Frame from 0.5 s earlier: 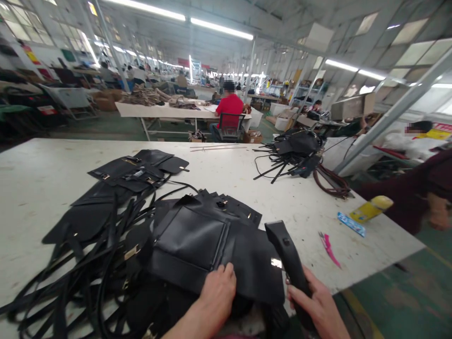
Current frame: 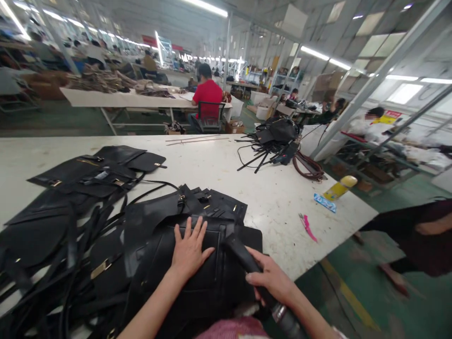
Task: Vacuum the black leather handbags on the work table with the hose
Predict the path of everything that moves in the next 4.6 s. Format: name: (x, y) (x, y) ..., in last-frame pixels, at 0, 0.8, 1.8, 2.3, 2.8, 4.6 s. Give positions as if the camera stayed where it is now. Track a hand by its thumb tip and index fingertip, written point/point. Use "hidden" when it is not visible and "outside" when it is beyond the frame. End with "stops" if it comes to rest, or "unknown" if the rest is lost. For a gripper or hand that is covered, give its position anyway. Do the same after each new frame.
black vacuum hose with nozzle: (249, 264) (228, 244) (188, 229) (191, 253) (175, 288) (177, 314)
black leather handbag with gold zipper: (196, 268) (187, 273) (174, 278) (174, 284) (174, 288) (160, 264)
left hand: (211, 247)/(207, 224) (188, 253)/(190, 235) (148, 229)/(143, 239) (148, 238)/(150, 237) (114, 313)/(113, 318) (90, 312)/(91, 304)
right hand: (249, 282)/(242, 248) (220, 237)/(223, 222) (176, 235)/(181, 210) (182, 264)/(183, 234) (167, 315)/(166, 260) outside/(173, 292)

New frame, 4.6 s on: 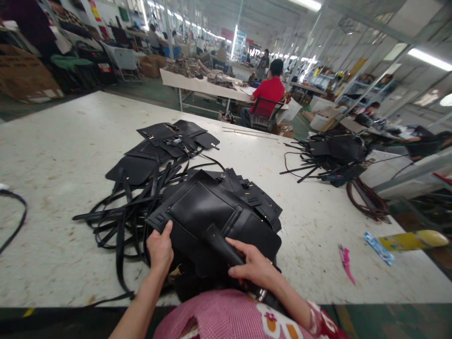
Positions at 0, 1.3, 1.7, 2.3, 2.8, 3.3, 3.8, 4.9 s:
black vacuum hose with nozzle: (230, 254) hidden hidden (298, 236) (268, 241) (277, 224) (264, 230) (265, 201)
black leather handbag with gold zipper: (208, 218) hidden (91, 174) (201, 207) (202, 203) (208, 220) (213, 231) (217, 238)

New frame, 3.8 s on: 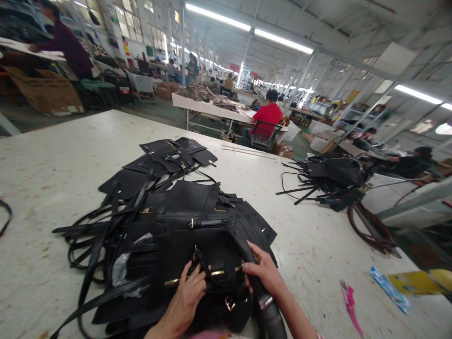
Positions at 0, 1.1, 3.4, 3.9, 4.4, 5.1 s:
black vacuum hose with nozzle: (249, 259) (252, 225) (224, 256) (261, 240) (282, 286) (231, 316)
black leather handbag with gold zipper: (196, 256) (199, 265) (190, 264) (209, 239) (221, 239) (218, 243)
left hand: (202, 289)/(209, 294) (210, 296)/(221, 283) (241, 275)/(248, 263) (240, 248)/(241, 250) (212, 242)/(222, 236) (207, 234)/(221, 235)
right hand: (243, 268)/(242, 242) (246, 223)/(244, 211) (220, 270)/(213, 239) (254, 248)/(257, 223) (278, 287)/(275, 263) outside/(227, 295)

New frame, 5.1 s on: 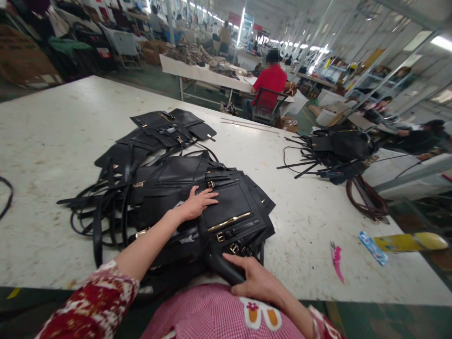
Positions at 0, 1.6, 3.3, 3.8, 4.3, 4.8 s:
black vacuum hose with nozzle: (227, 268) (245, 212) (268, 232) (296, 235) (281, 248) (265, 227)
black leather handbag with gold zipper: (215, 211) (204, 212) (145, 150) stops
black leather handbag with back pocket: (175, 173) (175, 173) (187, 185) (194, 214) (197, 210) (196, 210)
left hand: (204, 203)/(218, 204) (195, 194)/(191, 184) (196, 173)/(195, 172) (200, 245)/(207, 248) (237, 230)/(242, 209) (236, 227)/(238, 204)
right hand: (235, 291)/(224, 253) (239, 215)/(243, 193) (266, 242)/(272, 224) (289, 240)/(297, 222) (277, 258)/(280, 232) (262, 238)/(263, 215)

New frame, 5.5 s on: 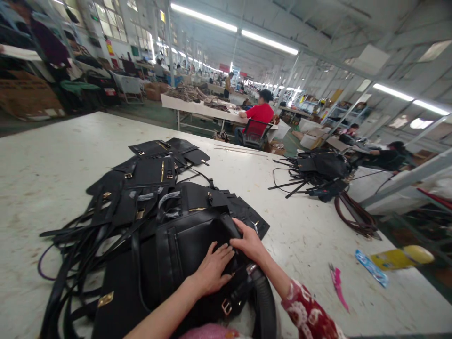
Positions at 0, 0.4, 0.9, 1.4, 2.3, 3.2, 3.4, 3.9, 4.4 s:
black vacuum hose with nozzle: (234, 234) (228, 210) (178, 251) (162, 228) (199, 243) (220, 281) (212, 276) (197, 247) (222, 257)
black leather handbag with back pocket: (191, 252) (186, 255) (183, 271) (179, 273) (199, 256) (211, 230) (210, 228) (207, 232) (205, 232)
left hand: (226, 281)/(237, 255) (219, 284)/(232, 259) (150, 248)/(149, 240) (156, 241)/(154, 233) (179, 263)/(174, 270) (187, 246)/(187, 246) (185, 246)/(184, 249) (184, 265)/(182, 263) (192, 267)/(196, 268)
right hand: (234, 240)/(231, 218) (220, 207)/(219, 193) (177, 261)/(165, 243) (156, 236)/(156, 213) (196, 250)/(195, 224) (220, 296)/(211, 261) (213, 293)/(206, 259) (193, 257)/(192, 231) (221, 272)/(219, 239)

